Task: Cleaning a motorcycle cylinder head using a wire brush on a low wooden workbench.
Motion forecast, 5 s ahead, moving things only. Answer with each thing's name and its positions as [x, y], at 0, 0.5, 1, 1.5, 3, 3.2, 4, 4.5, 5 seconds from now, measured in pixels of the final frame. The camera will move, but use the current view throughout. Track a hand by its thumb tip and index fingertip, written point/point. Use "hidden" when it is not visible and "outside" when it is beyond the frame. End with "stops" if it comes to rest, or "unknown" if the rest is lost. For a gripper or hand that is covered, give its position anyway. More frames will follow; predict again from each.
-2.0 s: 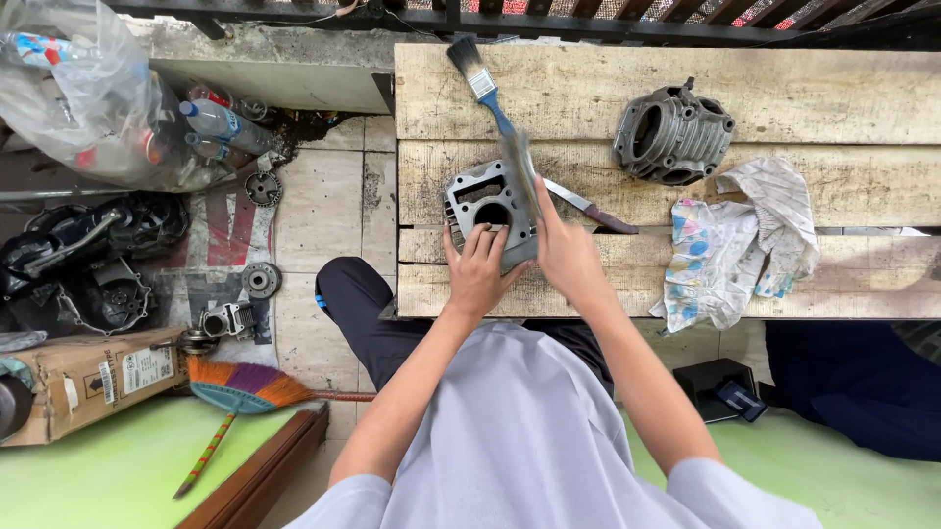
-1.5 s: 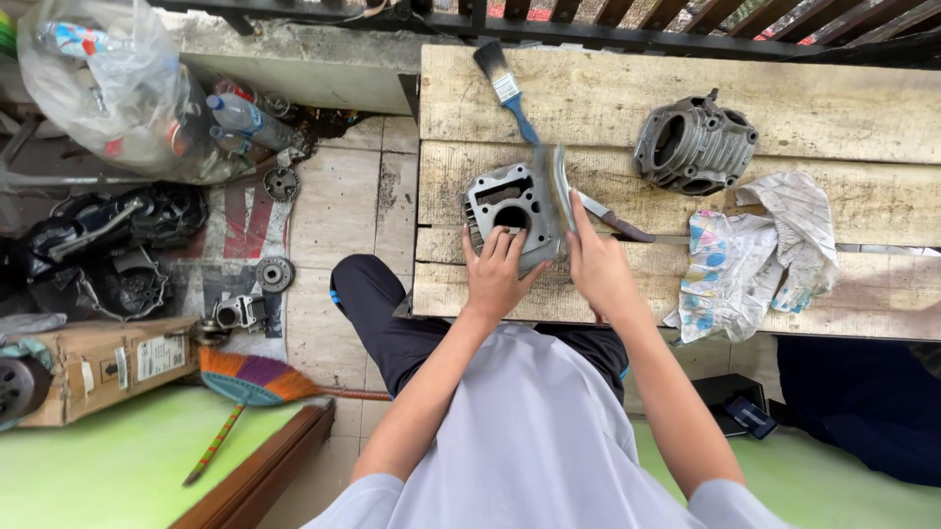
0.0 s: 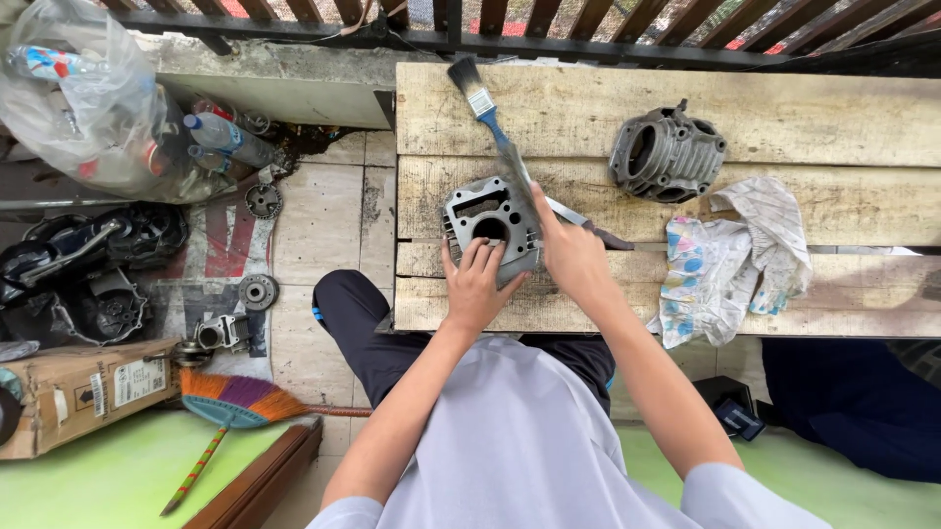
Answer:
wire brush with silver and red handle: [528, 198] [530, 234] [515, 169] [545, 209] [526, 171] [546, 219] [529, 175] [548, 221] [534, 177]
right hand: [547, 228]/[532, 184] [549, 259]/[531, 220] [522, 197]/[517, 153] [551, 235]/[547, 188] [523, 193]/[529, 151] [545, 243]/[543, 199] [534, 193]/[533, 160] [551, 246]/[545, 205] [536, 193]/[533, 160]

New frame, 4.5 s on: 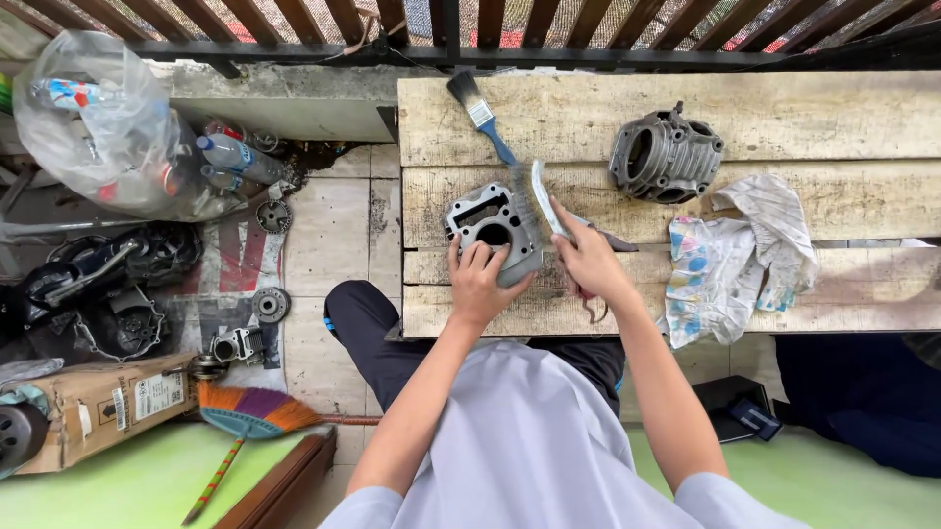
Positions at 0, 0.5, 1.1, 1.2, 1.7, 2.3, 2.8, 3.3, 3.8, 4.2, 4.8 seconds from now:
wire brush with silver and red handle: [550, 217] [534, 176] [550, 217] [539, 197] [548, 196] [547, 200] [537, 194] [557, 224] [526, 172] [564, 229] [518, 170]
left hand: [532, 269]/[507, 247] [531, 270]/[507, 248] [530, 271]/[505, 250] [529, 271]/[505, 249] [530, 271]/[507, 251] [529, 274]/[507, 250] [527, 272]/[504, 249] [531, 271]/[505, 248] [530, 271]/[506, 246] [539, 272]/[495, 210] [534, 272]/[501, 212]
right hand: [553, 243]/[546, 202] [537, 191]/[533, 159] [559, 239]/[549, 201] [544, 216]/[534, 183] [556, 213]/[549, 180] [552, 218]/[547, 184] [540, 222]/[531, 182] [565, 246]/[555, 211] [531, 191]/[528, 154] [572, 253]/[564, 215] [520, 189]/[520, 150]

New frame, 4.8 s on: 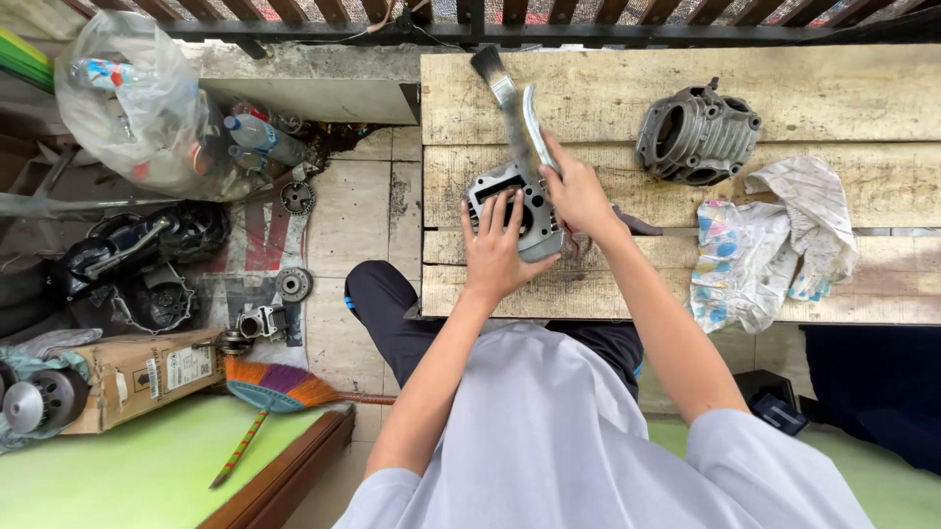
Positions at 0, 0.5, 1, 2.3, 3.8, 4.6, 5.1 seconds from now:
wire brush with silver and red handle: [541, 148] [572, 206] [561, 154] [583, 203] [551, 159] [572, 199] [560, 169]
right hand: [543, 168]/[544, 128] [575, 225]/[575, 192] [564, 175]/[567, 142] [588, 227]/[579, 188] [550, 179]/[551, 140] [575, 223]/[574, 182] [566, 194]/[563, 156]

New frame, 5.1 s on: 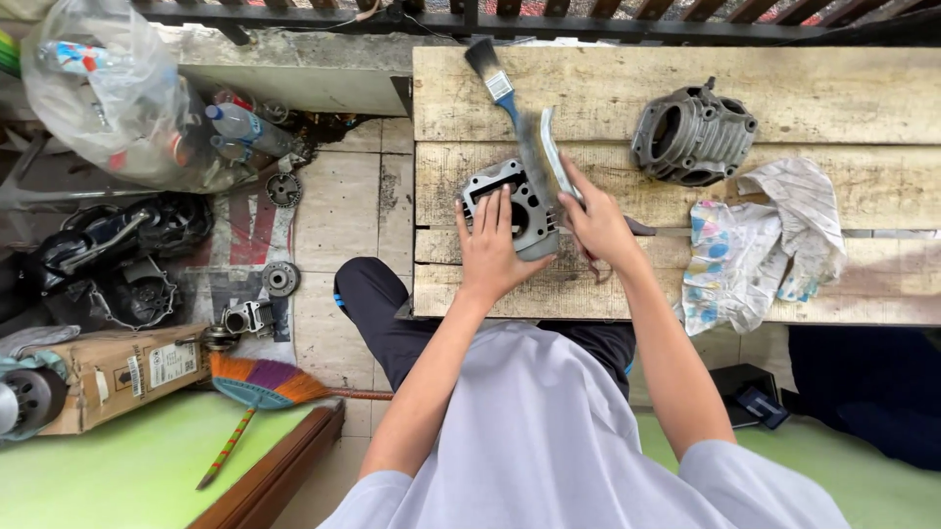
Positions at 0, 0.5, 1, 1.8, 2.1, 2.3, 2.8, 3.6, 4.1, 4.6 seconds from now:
wire brush with silver and red handle: [557, 169] [568, 197] [559, 159] [554, 159] [550, 160] [575, 201] [550, 154] [581, 215] [553, 147] [583, 225]
right hand: [562, 195]/[560, 156] [564, 225]/[562, 178] [560, 179]/[558, 142] [557, 177]/[553, 140] [551, 179]/[555, 141] [586, 225]/[574, 188] [554, 170]/[551, 138] [588, 240]/[582, 201] [550, 159]/[556, 127] [585, 253]/[582, 210]

